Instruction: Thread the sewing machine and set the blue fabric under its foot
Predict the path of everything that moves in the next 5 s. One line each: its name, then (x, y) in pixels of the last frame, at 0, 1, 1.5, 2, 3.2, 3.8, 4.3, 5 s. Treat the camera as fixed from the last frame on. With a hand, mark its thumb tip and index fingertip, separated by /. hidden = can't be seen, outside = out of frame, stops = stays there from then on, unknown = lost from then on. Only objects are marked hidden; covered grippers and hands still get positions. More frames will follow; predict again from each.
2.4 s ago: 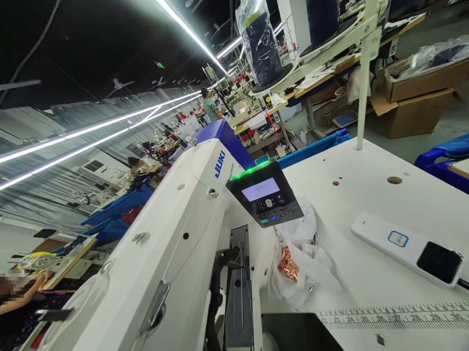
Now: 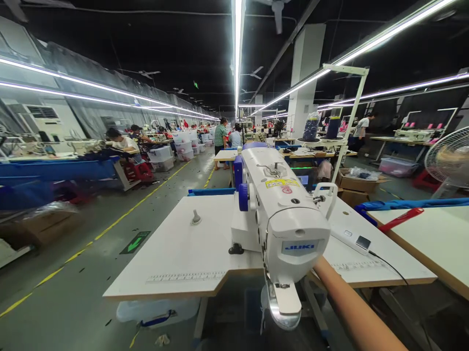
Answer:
small copper-colored metal piece: hidden hidden hidden hidden (308, 347) (318, 312) (314, 308) (315, 303)

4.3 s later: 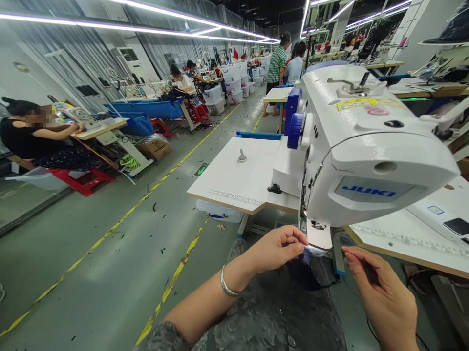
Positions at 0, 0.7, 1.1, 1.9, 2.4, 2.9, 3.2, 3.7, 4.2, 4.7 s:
dark blue fabric piece: (306, 274) (306, 274) (306, 274) (306, 274) (306, 274) (306, 268) (306, 265) (307, 261) (334, 263) (330, 247)
small copper-colored metal piece: (342, 252) (345, 248) (343, 248) (337, 246) (326, 230) (317, 224) hidden hidden hidden hidden
left hand: (306, 247)/(308, 247) (311, 254)/(312, 253) (307, 243)/(306, 245) (304, 241)/(301, 243) (311, 230)/(305, 218) (318, 227)/(307, 233) (320, 226)/(314, 230) (320, 250)/(312, 244) (314, 241)/(298, 244) (310, 221)/(305, 227)
right hand: (349, 259)/(347, 251) (354, 259)/(351, 253) (349, 259)/(347, 253) (345, 258)/(343, 251) (335, 239)/(330, 234) (330, 233)/(322, 228) (320, 223)/(316, 220) (316, 255)/(305, 254) (332, 245)/(340, 260) (334, 229)/(336, 243)

